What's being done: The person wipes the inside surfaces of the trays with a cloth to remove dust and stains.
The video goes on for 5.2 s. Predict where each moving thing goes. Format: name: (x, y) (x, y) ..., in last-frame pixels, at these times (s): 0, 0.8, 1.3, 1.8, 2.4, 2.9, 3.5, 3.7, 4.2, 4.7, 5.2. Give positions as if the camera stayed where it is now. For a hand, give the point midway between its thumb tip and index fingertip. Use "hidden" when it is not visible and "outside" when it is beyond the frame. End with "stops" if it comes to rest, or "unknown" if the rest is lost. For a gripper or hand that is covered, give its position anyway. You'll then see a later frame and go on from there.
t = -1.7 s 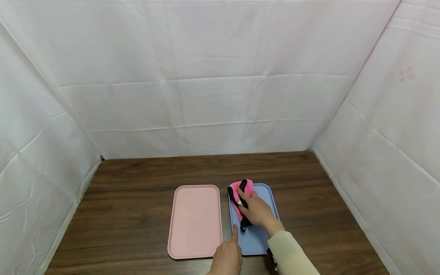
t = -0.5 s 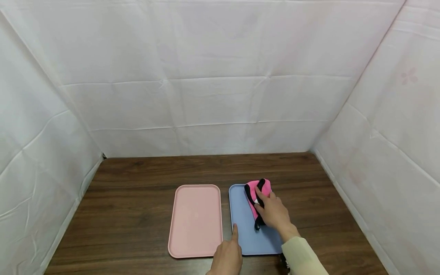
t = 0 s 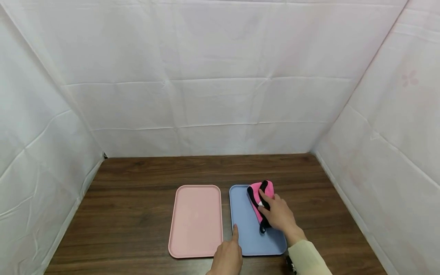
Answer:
pink cloth with black trim: (262, 202) (265, 210) (266, 216) (267, 222) (267, 224) (266, 224) (266, 225) (265, 225) (260, 226) (252, 226) (246, 226)
right hand: (260, 197) (262, 205) (263, 210) (263, 216) (264, 219) (263, 220) (263, 220) (261, 220) (256, 221) (249, 221) (243, 221)

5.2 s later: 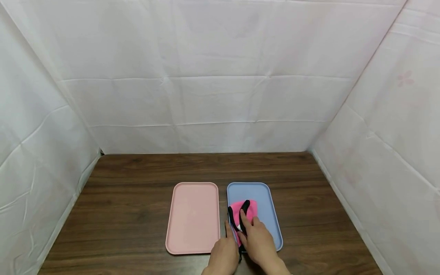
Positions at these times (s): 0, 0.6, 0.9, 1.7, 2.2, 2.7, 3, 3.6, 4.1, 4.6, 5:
pink cloth with black trim: (243, 223) (241, 222) (241, 222) (242, 218) (240, 211) (240, 206) (239, 202) stops
right hand: (240, 219) (237, 218) (238, 219) (238, 212) (237, 206) (237, 201) (236, 198) (235, 194) stops

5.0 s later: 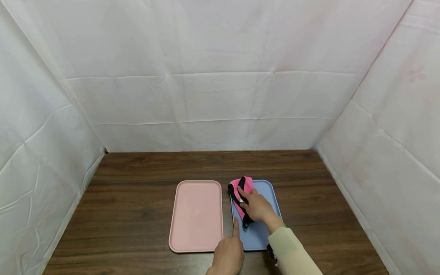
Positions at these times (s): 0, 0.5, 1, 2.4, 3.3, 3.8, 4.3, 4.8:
pink cloth with black trim: (242, 198) (243, 198) (250, 196) (262, 196) (265, 204) (268, 213) (269, 219) (268, 220)
right hand: (240, 193) (242, 193) (248, 191) (261, 192) (264, 200) (265, 208) (266, 214) (265, 216)

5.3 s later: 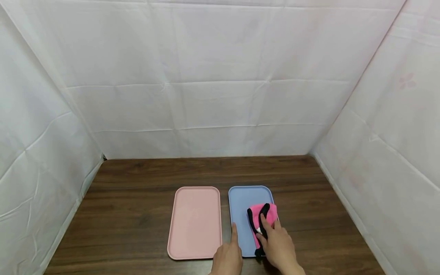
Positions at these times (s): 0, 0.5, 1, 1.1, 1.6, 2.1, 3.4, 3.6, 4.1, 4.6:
pink cloth with black trim: (263, 226) (258, 227) (253, 227) (251, 227) (246, 227) (245, 227) (244, 217) (244, 215) (243, 209) (243, 205)
right hand: (259, 222) (254, 222) (249, 222) (248, 222) (242, 223) (242, 222) (240, 211) (240, 209) (239, 203) (239, 199)

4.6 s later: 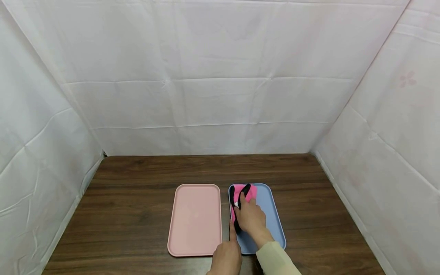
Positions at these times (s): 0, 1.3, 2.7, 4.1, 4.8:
pink cloth with black trim: (243, 203) (243, 200) (260, 199) (266, 215) (268, 223)
right hand: (239, 197) (240, 194) (258, 195) (263, 209) (265, 217)

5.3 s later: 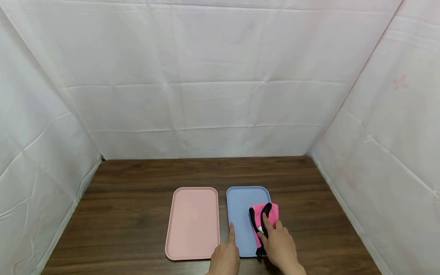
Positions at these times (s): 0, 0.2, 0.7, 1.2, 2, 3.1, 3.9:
pink cloth with black trim: (265, 226) (263, 227) (260, 227) (254, 227) (245, 227) (242, 225) (240, 215)
right hand: (260, 221) (259, 221) (256, 222) (250, 221) (240, 222) (239, 219) (237, 210)

